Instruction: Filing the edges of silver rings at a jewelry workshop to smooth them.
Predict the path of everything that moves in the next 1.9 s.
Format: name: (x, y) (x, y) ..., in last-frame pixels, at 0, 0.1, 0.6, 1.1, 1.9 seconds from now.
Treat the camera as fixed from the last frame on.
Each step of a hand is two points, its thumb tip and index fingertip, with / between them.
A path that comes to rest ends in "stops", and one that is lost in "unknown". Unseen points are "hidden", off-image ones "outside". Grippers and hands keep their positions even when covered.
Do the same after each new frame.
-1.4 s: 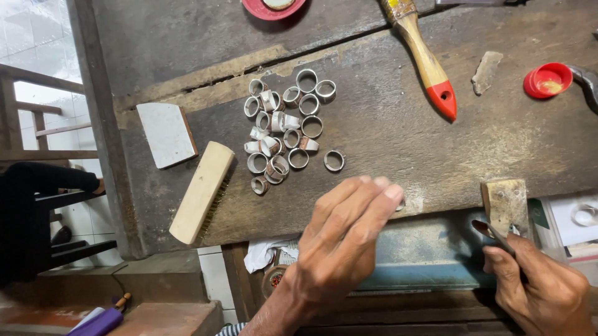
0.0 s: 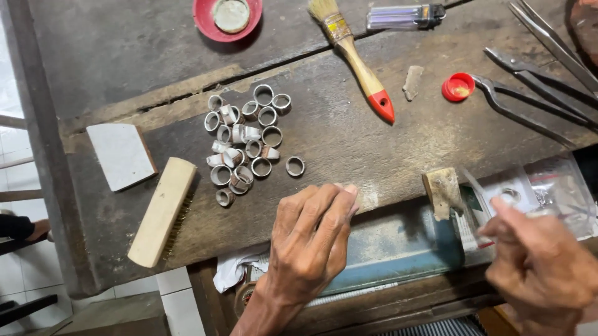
thin metal file: (480, 196) (480, 156) (440, 118) (444, 128) (451, 146)
paintbrush with red-tipped wooden handle: (354, 59) (354, 59) (354, 59) (355, 55) (459, 118)
left hand: (350, 205)/(352, 192) (346, 202)/(348, 189) (335, 200)/(332, 186) (332, 204)/(332, 192) (339, 203)/(336, 190)
right hand: (493, 239)/(494, 197) (497, 183)/(496, 164) (440, 123)/(433, 96) (398, 105)/(398, 61) (473, 127)/(489, 80)

